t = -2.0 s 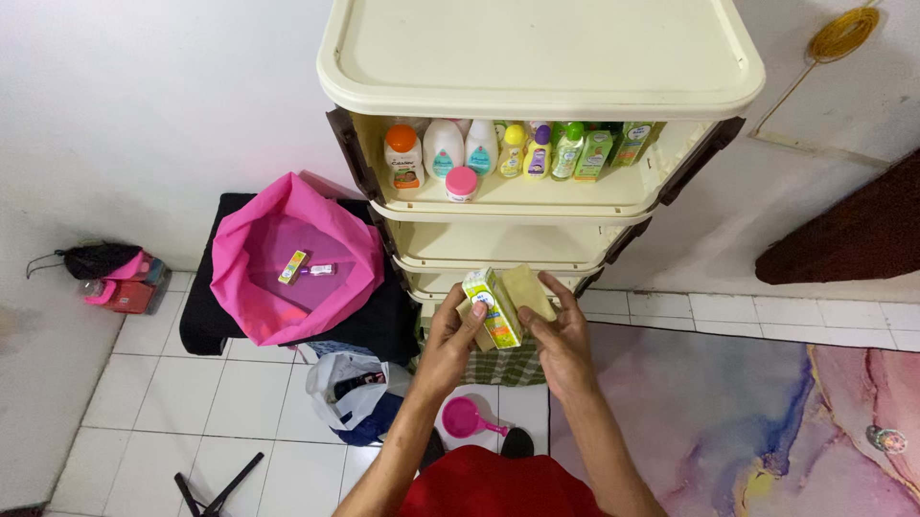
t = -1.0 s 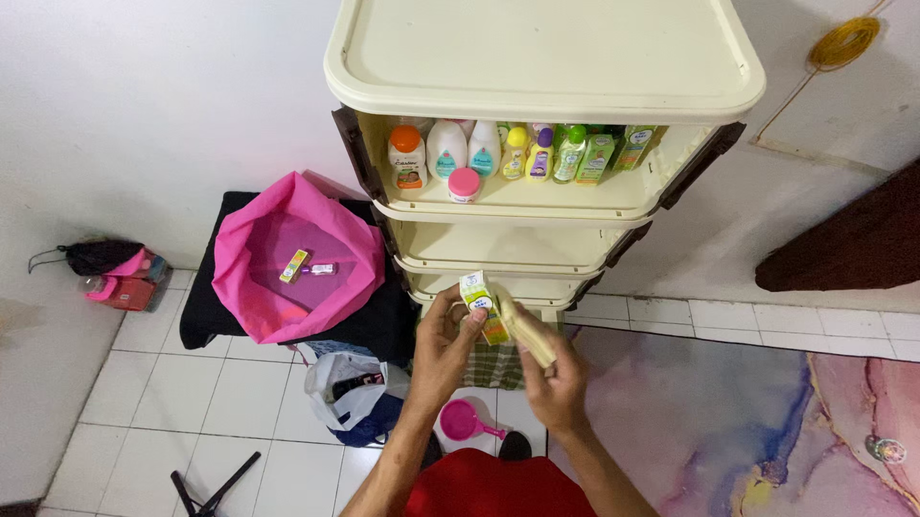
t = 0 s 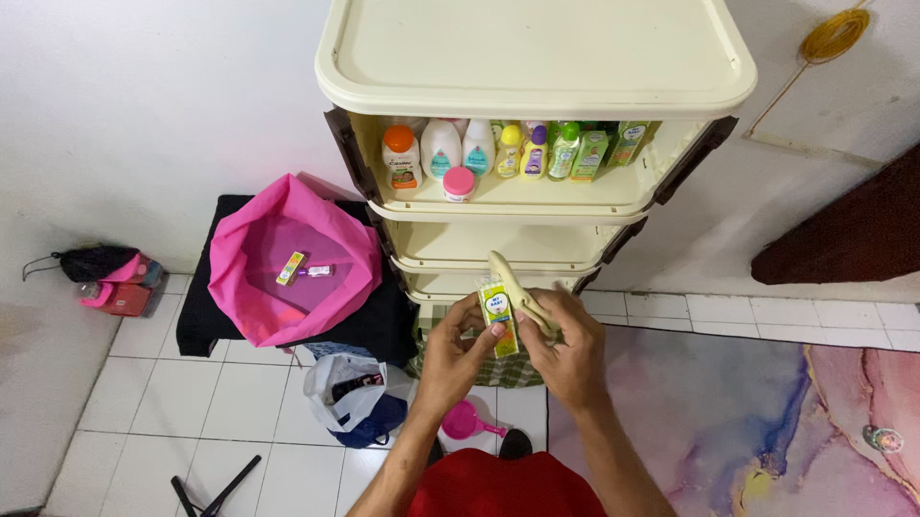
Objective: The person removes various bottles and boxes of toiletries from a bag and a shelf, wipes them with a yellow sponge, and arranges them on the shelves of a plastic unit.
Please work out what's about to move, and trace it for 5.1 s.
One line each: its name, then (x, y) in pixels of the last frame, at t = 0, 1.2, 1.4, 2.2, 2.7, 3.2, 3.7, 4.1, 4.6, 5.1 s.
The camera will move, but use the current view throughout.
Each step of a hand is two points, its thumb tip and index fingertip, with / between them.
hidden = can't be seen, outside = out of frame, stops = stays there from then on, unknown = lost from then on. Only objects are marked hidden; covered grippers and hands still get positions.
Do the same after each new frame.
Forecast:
yellow-green My Baby box: (499, 319) (479, 305) (495, 311) (476, 305) (484, 307) (487, 312) (484, 311) (475, 302) (478, 319) (481, 311)
folded pale yellow sponge cloth: (520, 294) (518, 331) (543, 296) (522, 305) (518, 316) (516, 320) (504, 311) (533, 330) (504, 323) (515, 336)
left hand: (502, 328)/(492, 292) (480, 311)/(456, 262) (495, 322)/(471, 270) (478, 312)/(452, 266) (489, 318)/(462, 269) (490, 322)/(467, 271) (493, 322)/(465, 272) (476, 316)/(454, 270) (493, 337)/(478, 302) (485, 325)/(463, 281)
right hand: (522, 311)/(525, 294) (526, 352)/(517, 320) (539, 322)/(548, 288) (534, 323)/(534, 292) (504, 346)/(516, 304) (508, 339)/(516, 301) (502, 328)/(505, 292) (547, 331)/(541, 309) (503, 348)/(503, 315) (518, 358)/(516, 329)

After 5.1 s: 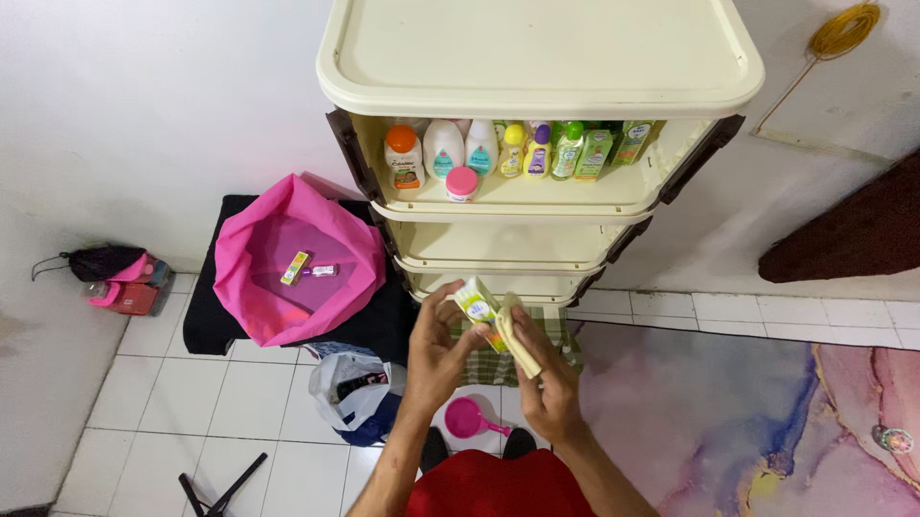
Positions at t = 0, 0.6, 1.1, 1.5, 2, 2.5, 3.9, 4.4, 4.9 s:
yellow-green My Baby box: (482, 312) (465, 299) (464, 290) (480, 296) (488, 299) (482, 304) (472, 299) (496, 316) (487, 312)
folded pale yellow sponge cloth: (516, 336) (497, 324) (517, 312) (518, 304) (523, 299) (508, 309) (500, 324) (519, 310) (513, 311)
left hand: (485, 326)/(463, 282) (468, 306)/(443, 263) (463, 299)/(430, 284) (487, 312)/(453, 271) (480, 317)/(477, 278) (484, 325)/(478, 284) (482, 317)/(454, 264) (503, 330)/(482, 273) (495, 325)/(467, 268)
right hand: (519, 359)/(517, 329) (499, 338)/(492, 302) (509, 333)/(518, 302) (521, 321)/(520, 288) (530, 324)/(525, 290) (516, 324)/(509, 289) (505, 345)/(497, 316) (524, 325)/(524, 285) (518, 329)/(514, 292)

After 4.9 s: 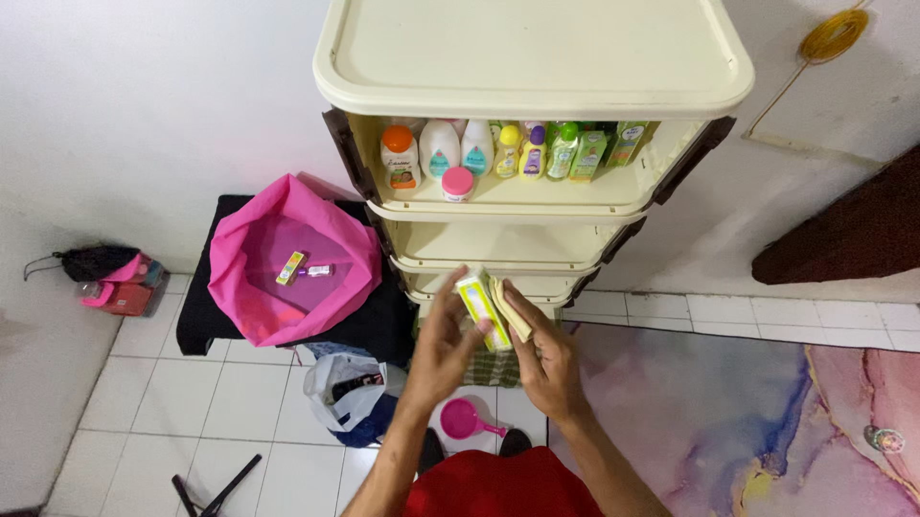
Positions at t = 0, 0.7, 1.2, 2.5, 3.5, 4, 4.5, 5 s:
yellow-green My Baby box: (483, 310) (477, 290) (485, 311) (441, 276) (483, 292) (497, 295) stops
left hand: (491, 323)/(464, 266) (482, 304)/(452, 255) (487, 304)/(476, 269) (432, 278)/(411, 256) (491, 307)/(470, 260) (494, 313)/(489, 278) (497, 314)/(494, 278) (494, 300)/(480, 260)
right hand: (513, 327)/(509, 291) (515, 335)/(514, 298) (511, 341)/(505, 310) (525, 333)/(520, 298) (517, 331)/(511, 296) (534, 317)/(524, 287) (523, 326)/(508, 297) (516, 319)/(506, 285)

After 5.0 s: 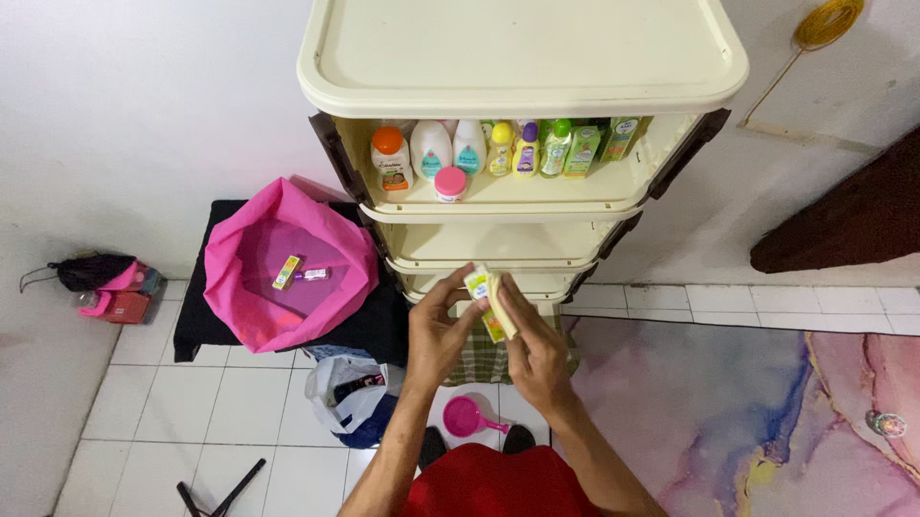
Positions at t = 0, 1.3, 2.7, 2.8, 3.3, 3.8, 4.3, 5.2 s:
yellow-green My Baby box: (487, 302) (459, 256) (552, 211) (561, 207) (589, 173) (598, 159) (589, 156) (590, 158)
folded pale yellow sponge cloth: (502, 306) (504, 198) stops
left hand: (488, 302)/(473, 262) (462, 255)/(451, 219) (549, 234)/(538, 201) (557, 233)/(546, 200) (564, 185)/(562, 157) (560, 164)/(568, 152) (561, 158)/(569, 146) (566, 165)/(570, 147)
right hand: (511, 320)/(500, 287) (488, 220)/(482, 191) (543, 244)/(570, 222) (551, 241)/(576, 218) (570, 200)/(598, 186) (577, 184)/(606, 164) stops

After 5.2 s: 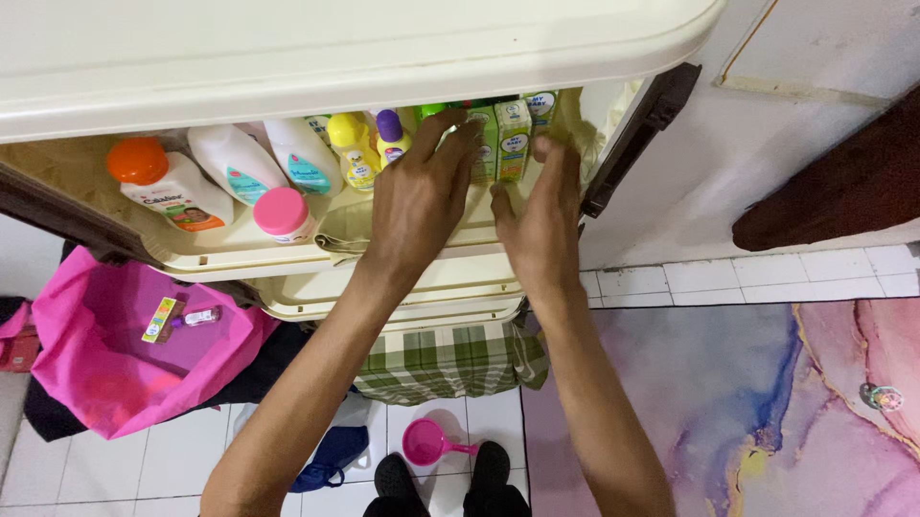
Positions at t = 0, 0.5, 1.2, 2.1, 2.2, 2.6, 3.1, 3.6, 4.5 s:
yellow-green My Baby box: (160, 319) (160, 319) (160, 319) (160, 319) (160, 319) (160, 319) (160, 319) (201, 317) (83, 324)
left hand: (474, 153)/(476, 124) (396, 353)/(359, 281) outside/(150, 489) outside/(47, 483) outside/(44, 476) (122, 445)/(78, 414) (214, 336)/(184, 323) (239, 327)/(217, 316) (136, 339)/(117, 314)
right hand: (497, 185)/(533, 139) (439, 322)/(452, 269) (271, 478)/(259, 391) (177, 473)/(163, 406) (175, 465)/(158, 400) (185, 389)/(169, 340) (224, 323)/(214, 297) (240, 323)/(217, 292) (168, 325)/(162, 299)

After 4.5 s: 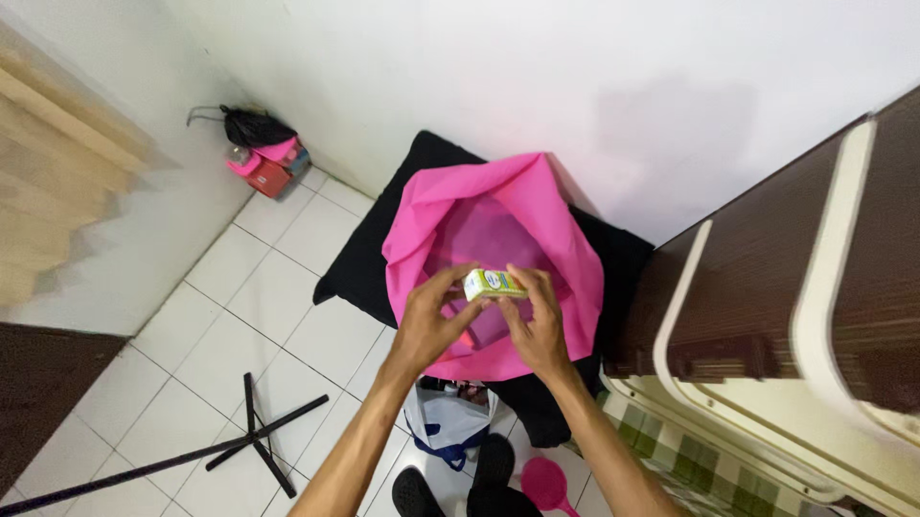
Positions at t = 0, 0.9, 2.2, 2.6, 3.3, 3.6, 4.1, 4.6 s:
yellow-green My Baby box: (496, 284) outside outside outside outside outside outside outside
left hand: (487, 303)/(478, 264) (529, 496)/(487, 380) outside outside outside outside outside outside
right hand: (502, 297)/(511, 267) outside/(557, 482) outside outside outside outside outside outside

